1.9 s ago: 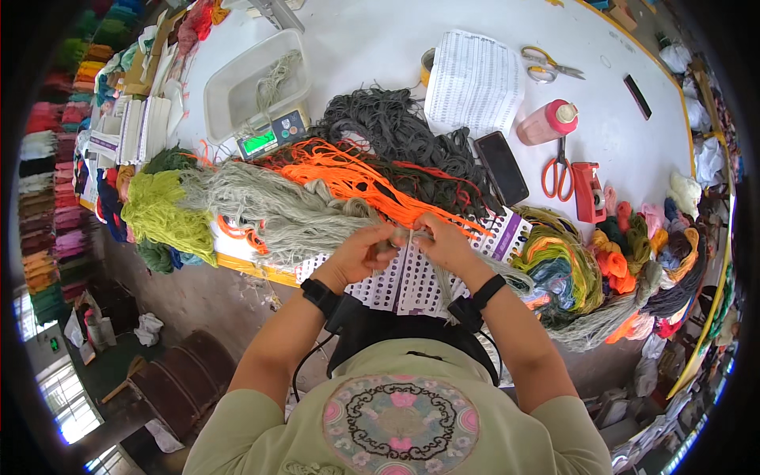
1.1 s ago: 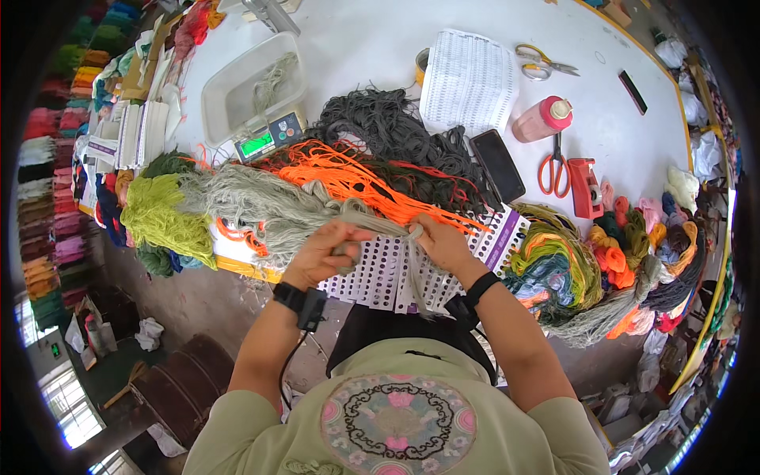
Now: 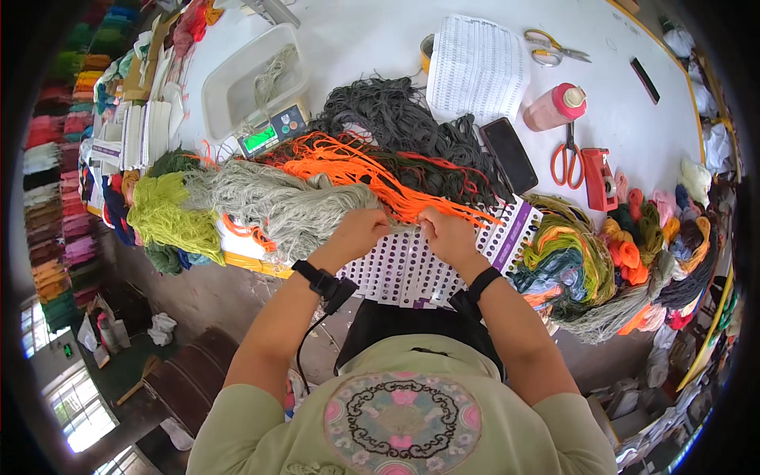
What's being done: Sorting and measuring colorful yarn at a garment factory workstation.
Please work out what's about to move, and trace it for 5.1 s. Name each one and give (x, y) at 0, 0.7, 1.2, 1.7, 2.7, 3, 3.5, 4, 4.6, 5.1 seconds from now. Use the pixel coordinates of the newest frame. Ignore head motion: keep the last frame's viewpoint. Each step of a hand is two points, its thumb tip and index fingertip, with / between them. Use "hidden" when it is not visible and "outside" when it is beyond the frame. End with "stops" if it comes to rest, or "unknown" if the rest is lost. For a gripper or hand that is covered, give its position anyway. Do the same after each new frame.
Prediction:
grey-green yarn bunch: hidden hidden hidden hidden (288, 250) (312, 255) (572, 301) (528, 258) (522, 258) (522, 258)
white and purple perforated cards: (416, 264) (417, 265) (414, 267) (411, 267) (374, 271) (374, 271) (374, 271) (427, 269) (433, 267) (436, 267)
left hand: (389, 229)/(384, 228) (406, 235)/(406, 226) (408, 232)/(410, 222) (388, 226)/(386, 221) (210, 238)/(285, 208) (215, 232)/(274, 207) (141, 226)/(144, 224) (425, 218)/(424, 225) (424, 222)/(426, 229) (425, 224)/(429, 229)
right hand: (425, 223)/(424, 220) (423, 229)/(424, 224) (421, 231)/(425, 225) (419, 229)/(422, 224) (312, 248)/(315, 242) (371, 252)/(364, 246) (678, 326)/(679, 320) (454, 213)/(458, 211) (434, 221)/(437, 214) (436, 219)/(438, 216)

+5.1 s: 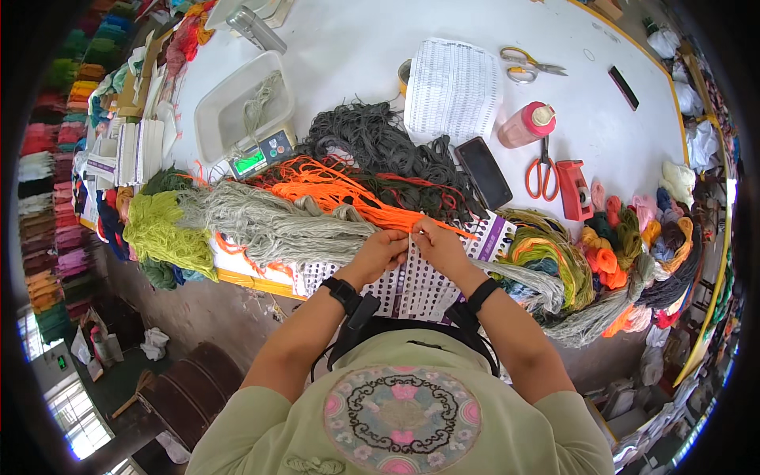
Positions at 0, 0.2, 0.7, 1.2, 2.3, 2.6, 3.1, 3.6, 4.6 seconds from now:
grey-green yarn bunch: (499, 270) (500, 270) (400, 235) (413, 248) (399, 238) (391, 243) (397, 239) (390, 239) hidden
white and purple perforated cards: (416, 280) (415, 281) (407, 277) (412, 284) (409, 279) (403, 278) (404, 280) (403, 277) (400, 260)
left hand: (406, 240)/(410, 245) (402, 238)/(405, 241) (384, 231)/(388, 239) (408, 253)/(419, 245) (394, 240)/(388, 239) (376, 242)/(371, 241) (403, 246)/(400, 237) (384, 242)/(382, 237) (237, 275)/(304, 234)
right hand: (416, 236)/(418, 232) (416, 238)/(418, 234) (416, 241)/(419, 235) (412, 249)/(414, 234) (416, 240)/(417, 233) (415, 237)/(416, 235) (414, 244)/(415, 238) (410, 239)/(415, 237) (320, 269)/(321, 267)

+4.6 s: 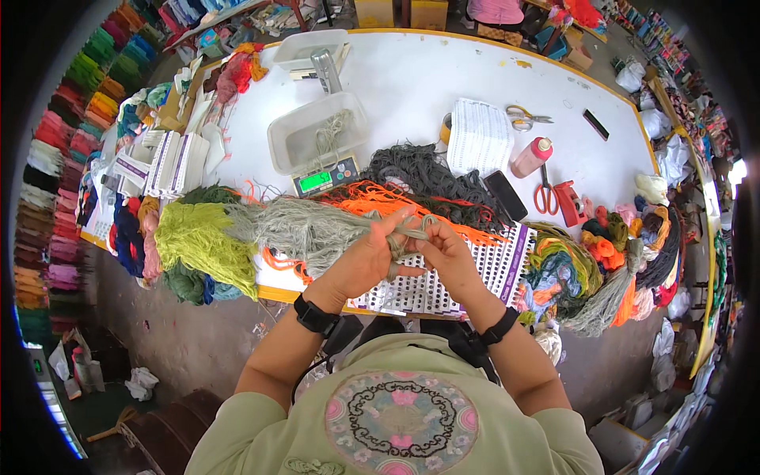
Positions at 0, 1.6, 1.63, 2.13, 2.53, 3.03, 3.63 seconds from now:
grey-green yarn bunch: (401, 240) (458, 230) (457, 230) (497, 267) (539, 267) stops
white and purple perforated cards: (430, 280) (430, 280) (430, 280) (430, 280) (430, 280) (451, 295) (454, 299)
left hand: (374, 220)/(412, 208) (451, 249)/(456, 235) (446, 249)/(449, 237) (309, 214)/(318, 216) (406, 228)/(409, 223) (462, 252)/(456, 257) (461, 253)/(463, 256)
right hand: (418, 242)/(418, 240) (470, 239)/(468, 249) (471, 244)/(472, 251) (564, 258)/(565, 248) (568, 241)/(566, 239) (470, 247)/(469, 245) (469, 247)/(470, 244)

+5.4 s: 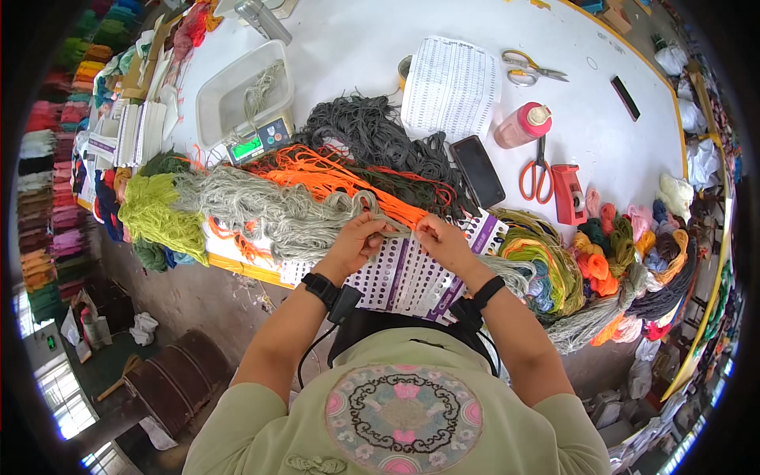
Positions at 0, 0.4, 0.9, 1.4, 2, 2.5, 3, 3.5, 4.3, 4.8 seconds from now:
grey-green yarn bunch: (399, 230) (415, 239) (417, 243) (391, 225) (408, 242) (396, 239) (400, 241) (402, 237) (384, 234) hidden
white and purple perforated cards: (404, 273) (405, 280) (404, 281) (404, 277) (398, 279) (399, 278) (400, 279) (402, 278) (393, 274) (387, 285)
left hand: (383, 220)/(380, 223) (410, 246)/(410, 242) (413, 245)/(416, 247) (369, 226)/(377, 227) (404, 234)/(402, 232) (382, 238)/(376, 238) (403, 246)/(401, 241) (400, 243)/(401, 237) (369, 227)/(353, 226) (292, 218)/(358, 184)
right hand: (418, 235)/(421, 232) (408, 237)/(419, 229) (412, 238)/(413, 234) (414, 241)/(415, 231) (416, 242)/(418, 231) (414, 244)/(415, 236) (418, 240)/(418, 237) (410, 245)/(416, 238) (416, 239)/(416, 235) (384, 233)/(382, 216)

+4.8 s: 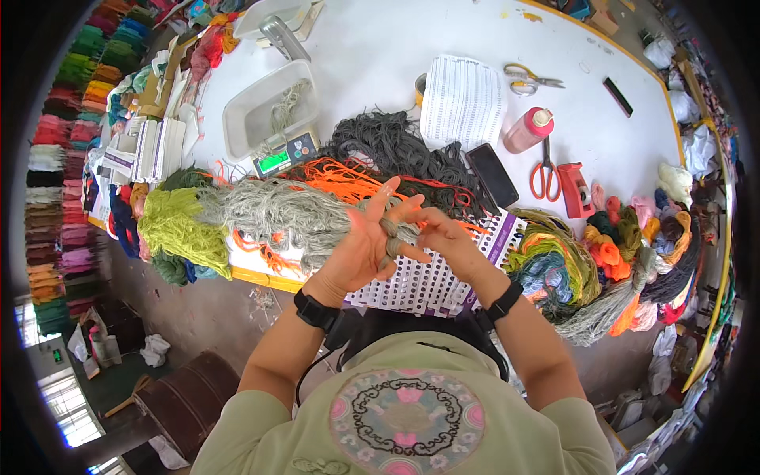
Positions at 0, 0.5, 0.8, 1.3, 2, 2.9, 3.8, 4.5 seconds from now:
grey-green yarn bunch: (397, 233) (379, 253) (433, 266) (569, 305) (529, 264) (530, 264) (431, 237) (447, 251)
white and purple perforated cards: (422, 275) (422, 275) (422, 275) (422, 275) (445, 273) (452, 277) (440, 274) (443, 284)
left hand: (345, 205)/(396, 183) (377, 266)/(382, 233) (357, 269)/(370, 266) (328, 219)/(334, 211) (442, 252)/(437, 252) (445, 241)/(448, 246) (425, 235)/(422, 239) (446, 253)/(452, 249)
right hand: (418, 231)/(414, 216) (383, 266)/(380, 266) (521, 256)/(503, 259) (590, 247)/(592, 236) (459, 231)/(459, 229) (454, 238)/(455, 235) (449, 242)/(451, 238) (445, 250)/(444, 238)

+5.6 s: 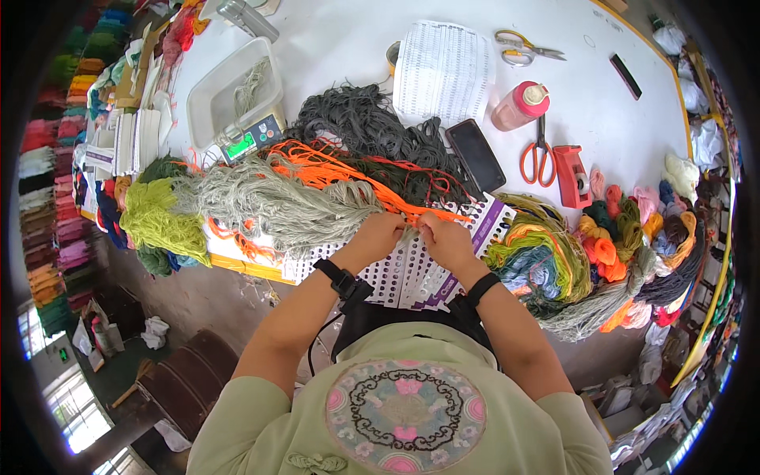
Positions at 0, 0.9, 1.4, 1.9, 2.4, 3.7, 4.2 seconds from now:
grey-green yarn bunch: hidden hidden hidden hidden (339, 224) (535, 273) (530, 269)
white and purple perforated cards: (410, 271) (405, 269) (406, 268) (396, 264) (387, 260) (387, 260) (424, 268)
left hand: (400, 232)/(399, 228) (410, 233)/(411, 227) (411, 230)/(407, 228) (381, 224)/(375, 220) (287, 217)/(320, 191) (359, 211)/(366, 206) (430, 232)/(425, 233)
right hand: (423, 230)/(423, 224) (416, 238)/(422, 226) (417, 234)/(423, 226) (420, 228)/(423, 223) (381, 232)/(379, 219) (559, 240)/(561, 234) (437, 226)/(438, 222)

